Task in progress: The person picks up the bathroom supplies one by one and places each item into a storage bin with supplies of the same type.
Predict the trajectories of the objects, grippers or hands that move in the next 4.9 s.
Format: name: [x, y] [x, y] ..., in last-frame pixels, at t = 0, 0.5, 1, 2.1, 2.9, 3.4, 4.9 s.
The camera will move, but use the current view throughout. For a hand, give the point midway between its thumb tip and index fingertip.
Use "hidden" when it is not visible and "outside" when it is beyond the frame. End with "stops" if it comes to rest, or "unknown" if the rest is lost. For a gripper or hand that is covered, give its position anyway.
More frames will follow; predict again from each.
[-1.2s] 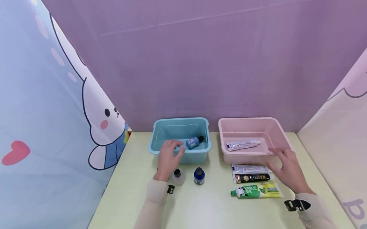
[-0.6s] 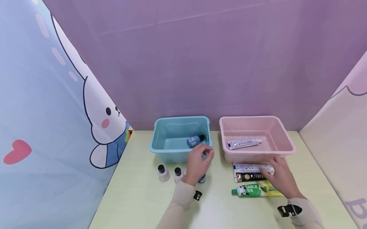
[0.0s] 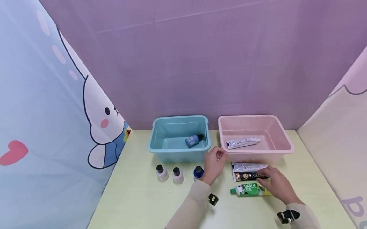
green and yellow Darlie toothpaste tube: [256, 189] [256, 189] [255, 190] [256, 189] [257, 182] [261, 177] [261, 161]
left hand: [226, 153] [224, 150] [224, 148] stops
right hand: [256, 178] [253, 190] [252, 191] [252, 189] [256, 182] [259, 177] [260, 160]

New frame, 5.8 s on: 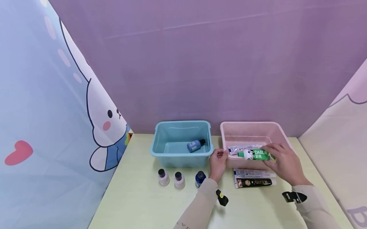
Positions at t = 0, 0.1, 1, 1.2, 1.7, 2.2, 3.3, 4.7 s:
green and yellow Darlie toothpaste tube: [264, 155] [264, 154] [261, 146] [261, 145] [259, 140] [257, 138] [253, 139] [247, 142]
right hand: [262, 155] [262, 154] [259, 145] [259, 144] [258, 140] [256, 139] [252, 140] [248, 137]

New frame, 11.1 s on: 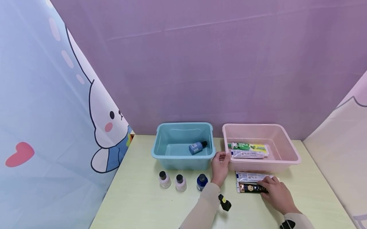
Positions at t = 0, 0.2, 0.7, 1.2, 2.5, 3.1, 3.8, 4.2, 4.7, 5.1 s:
black toothpaste tube: [257, 188] [257, 188] [258, 188] [259, 186] [263, 176] [265, 170] [265, 162] [263, 156] [259, 148] [258, 143]
right hand: [259, 189] [259, 189] [259, 189] [260, 187] [266, 177] [268, 171] [267, 163] [265, 156] [262, 148] [260, 144]

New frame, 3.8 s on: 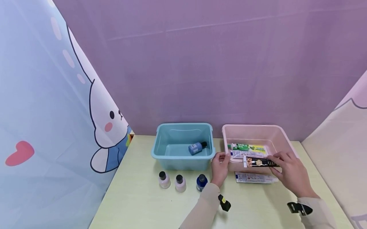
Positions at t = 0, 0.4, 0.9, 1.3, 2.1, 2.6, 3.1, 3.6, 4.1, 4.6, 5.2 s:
black toothpaste tube: [264, 163] [263, 156] [259, 148] [257, 144] [255, 140] [252, 138] [251, 138] [250, 141] [250, 142] [249, 143] [254, 148]
right hand: [266, 163] [265, 157] [262, 149] [260, 145] [258, 141] [255, 139] [254, 140] [255, 142] [256, 143] [256, 144] [256, 141]

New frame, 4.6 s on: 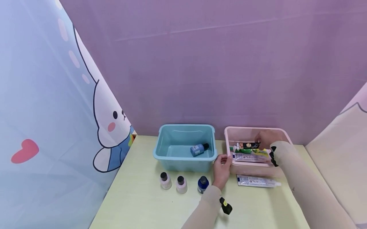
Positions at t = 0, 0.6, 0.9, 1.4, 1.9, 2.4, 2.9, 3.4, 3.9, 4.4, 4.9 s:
right hand: [258, 147] [259, 143] [260, 144] [261, 143] [264, 149] [266, 160] [267, 169] [264, 178] [262, 181] [259, 182] [259, 184]

